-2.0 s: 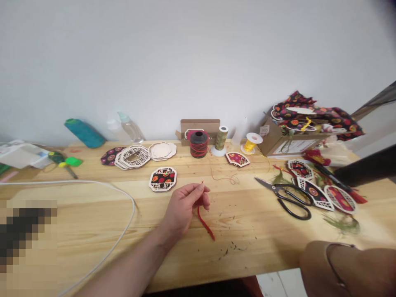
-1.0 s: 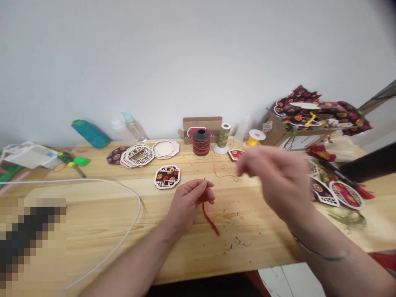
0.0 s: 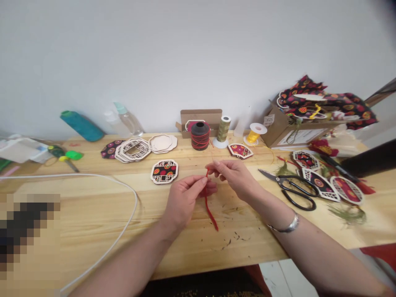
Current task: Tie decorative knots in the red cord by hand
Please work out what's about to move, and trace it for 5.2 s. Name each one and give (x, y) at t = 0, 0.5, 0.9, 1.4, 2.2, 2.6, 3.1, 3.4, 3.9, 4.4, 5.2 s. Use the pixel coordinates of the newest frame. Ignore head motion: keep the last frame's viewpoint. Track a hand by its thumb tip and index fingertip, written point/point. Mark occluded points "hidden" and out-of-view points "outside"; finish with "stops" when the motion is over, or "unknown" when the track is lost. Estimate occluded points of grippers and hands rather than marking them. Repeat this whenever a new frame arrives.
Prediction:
red cord: (207, 202) (215, 182) (239, 169) (216, 204) (209, 200) (209, 200) (209, 200) (209, 199) stops
left hand: (210, 178)/(212, 179) (217, 188)/(220, 192) (226, 274)/(235, 277) (219, 190)/(223, 183) (210, 180)/(216, 184) (211, 180)/(213, 182) (208, 178)/(212, 180) (210, 179)/(212, 181) (209, 179)/(213, 181) (207, 177)/(211, 179) (206, 175)/(204, 174)
right hand: (211, 162)/(207, 171) (217, 159)/(221, 165) (246, 137)/(246, 145) (214, 181)/(216, 183) (209, 177)/(208, 178) (209, 175)/(209, 178) (210, 174)/(209, 177) (209, 175)/(208, 178) (209, 177)/(208, 179) (209, 175)/(208, 178) (206, 180)/(205, 182)

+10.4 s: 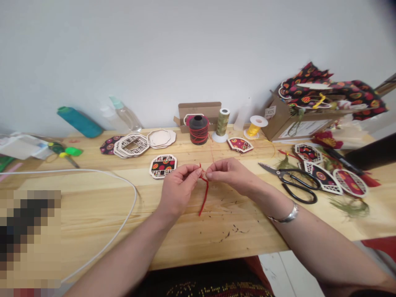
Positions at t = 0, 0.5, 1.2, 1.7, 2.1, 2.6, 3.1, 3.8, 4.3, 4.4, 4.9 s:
red cord: (207, 187) (206, 174) (204, 180) (202, 179) (203, 180) (204, 181) (204, 179) (204, 180) (205, 177) (203, 172) (201, 166)
left hand: (203, 170)/(202, 171) (197, 165)/(194, 166) (198, 165)/(195, 166) (202, 170)/(202, 169) (203, 170)/(203, 169) (205, 171)/(204, 170) (205, 171)/(206, 170) (204, 171)/(205, 170) (204, 171)/(205, 171) (201, 169)/(200, 167) (194, 162)/(191, 164)
right hand: (205, 176)/(207, 179) (223, 170)/(221, 174) (233, 139)/(231, 144) (203, 176)/(198, 177) (204, 176)/(202, 175) (204, 177)/(204, 179) (206, 175)/(211, 176) (204, 176)/(205, 171) (210, 175)/(206, 178) (211, 174)/(207, 176) (216, 171)/(210, 172)

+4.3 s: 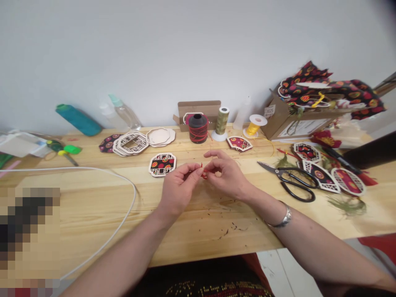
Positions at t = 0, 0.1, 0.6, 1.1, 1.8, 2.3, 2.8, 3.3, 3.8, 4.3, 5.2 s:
red cord: (204, 175) (202, 170) (201, 164) (206, 166) (203, 167) (203, 173) (209, 174) (207, 173) (203, 182) stops
left hand: (203, 169)/(204, 169) (200, 167)/(199, 166) (193, 160)/(191, 162) (191, 160)/(190, 163) (204, 167)/(205, 171) (204, 168)/(206, 172) (207, 171)/(209, 173) (205, 170)/(208, 173) (203, 168)/(205, 170) (206, 170)/(208, 173) (203, 168)/(204, 171)
right hand: (209, 173)/(205, 176) (210, 172)/(206, 174) (215, 170)/(209, 170) (229, 154)/(225, 154) (206, 163)/(195, 161) (202, 169)/(196, 168) (206, 164)/(206, 166) stops

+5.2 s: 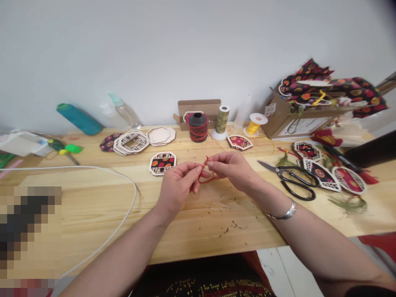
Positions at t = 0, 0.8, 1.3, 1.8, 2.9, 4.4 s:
red cord: (204, 181) (205, 181) (206, 181) (206, 181) (206, 178) (211, 165)
left hand: (203, 167)/(204, 170) (205, 168)/(206, 171) (205, 168)/(206, 170) (205, 169)/(206, 171) (204, 168)/(206, 171) (212, 174)/(212, 179)
right hand: (207, 164)/(206, 166) (206, 165)/(205, 167) (205, 166)/(204, 169) (205, 166)/(206, 170) (205, 167)/(205, 170) (218, 148)/(222, 155)

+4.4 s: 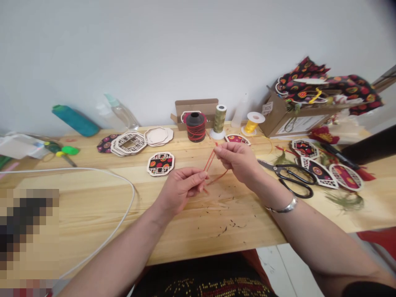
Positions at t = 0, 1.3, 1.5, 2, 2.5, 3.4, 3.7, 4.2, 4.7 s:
red cord: (209, 165) (205, 180) (201, 180) (203, 186) (202, 186) (198, 187) stops
left hand: (209, 174)/(209, 178) (205, 170)/(206, 161) (203, 169)/(205, 164) (206, 171)/(208, 172) (204, 170)/(206, 172) (203, 167)/(205, 170) (203, 167)/(205, 167) stops
right hand: (215, 148)/(220, 155) (205, 162)/(207, 168) (205, 161)/(208, 166) (204, 164)/(207, 168) (205, 163)/(206, 169) (208, 154)/(203, 165) (206, 166)/(209, 172) (205, 167)/(210, 174) (204, 167)/(208, 175)

